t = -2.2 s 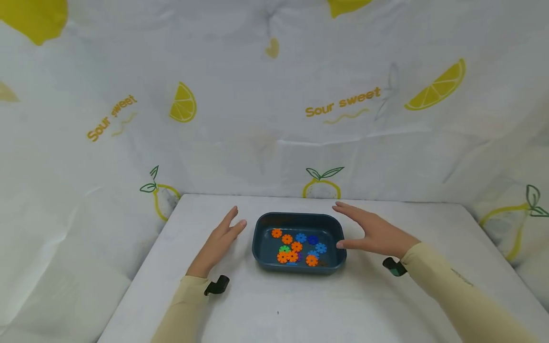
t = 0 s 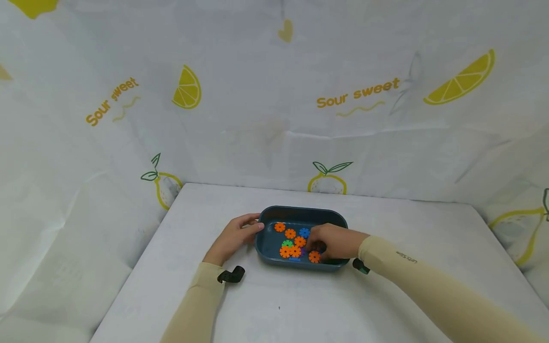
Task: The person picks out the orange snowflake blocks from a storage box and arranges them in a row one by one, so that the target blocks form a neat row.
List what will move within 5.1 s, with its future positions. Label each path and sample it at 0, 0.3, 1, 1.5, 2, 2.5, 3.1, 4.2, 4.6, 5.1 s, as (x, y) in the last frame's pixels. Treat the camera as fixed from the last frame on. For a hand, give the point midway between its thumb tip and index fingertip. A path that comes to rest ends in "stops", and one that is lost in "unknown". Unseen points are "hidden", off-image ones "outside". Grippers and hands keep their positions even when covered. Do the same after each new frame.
orange snowflake block: (314, 256) (313, 256) (310, 247) (324, 237) (358, 236) (372, 246) stops
right hand: (318, 259) (318, 259) (317, 250) (331, 240) (365, 240) (380, 249) (382, 251) (374, 241) (334, 235) (299, 244)

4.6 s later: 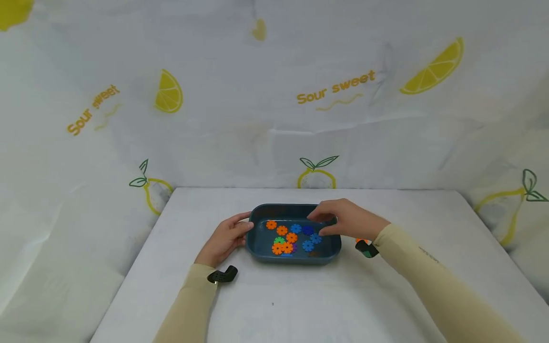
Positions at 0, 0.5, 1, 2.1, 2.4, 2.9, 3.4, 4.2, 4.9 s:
orange snowflake block: (287, 248) (287, 248) (285, 247) (283, 243) (285, 233) (315, 225) (355, 227) (373, 235) (373, 237)
right hand: (320, 229) (287, 240) (288, 248) (288, 246) (290, 237) (322, 228) (363, 229) (380, 238) (380, 239)

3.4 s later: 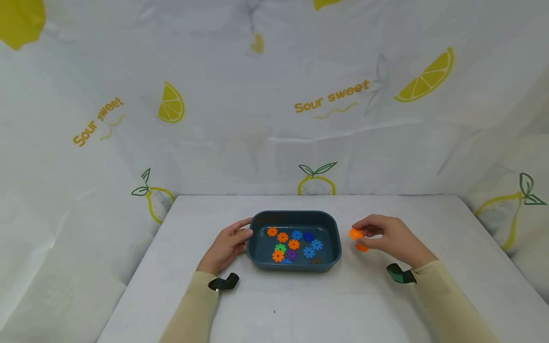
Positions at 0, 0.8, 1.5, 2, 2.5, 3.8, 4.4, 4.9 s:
orange snowflake block: (355, 233) (374, 242) stops
right hand: (363, 236) (381, 245) (381, 246) (381, 246) (362, 229) (298, 245) (297, 246) (297, 238)

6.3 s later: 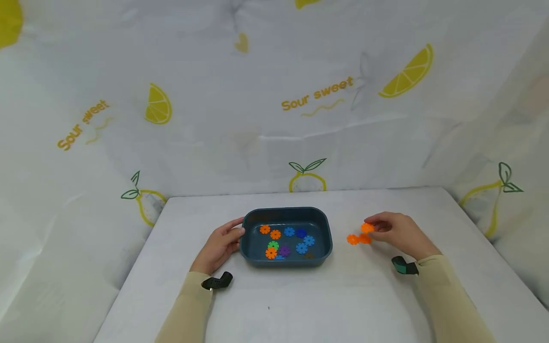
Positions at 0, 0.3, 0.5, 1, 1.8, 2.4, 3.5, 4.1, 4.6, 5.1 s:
orange snowflake block: (367, 228) (372, 229) (374, 231) stops
right hand: (373, 231) (379, 234) (381, 235) (381, 237) (382, 238) (381, 237) (279, 230) (272, 252) stops

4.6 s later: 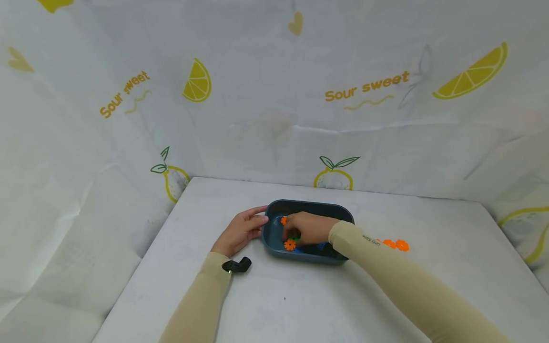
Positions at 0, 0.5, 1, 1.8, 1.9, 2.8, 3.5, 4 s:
orange snowflake block: (290, 245) (288, 244) (287, 237) (320, 219) (329, 220) (400, 232) (416, 240) (415, 242)
right hand: (295, 246) (291, 246) (291, 239) (327, 222) (337, 223) (408, 235) (421, 244) (421, 245)

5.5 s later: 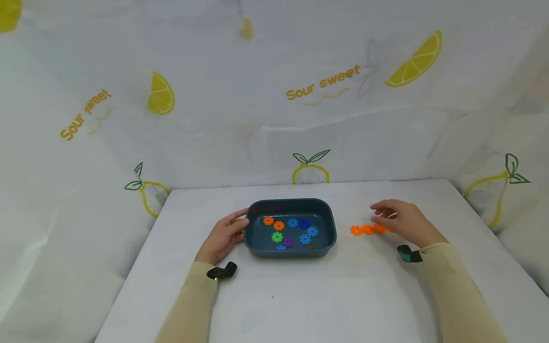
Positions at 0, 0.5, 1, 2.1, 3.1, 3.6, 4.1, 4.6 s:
orange snowflake block: (279, 226) (279, 226) (279, 226) (278, 225) (325, 212) (362, 214) (390, 216) (403, 223)
right hand: (377, 216) (310, 208) (284, 223) (283, 228) (333, 215) (371, 217) (398, 220) (410, 225)

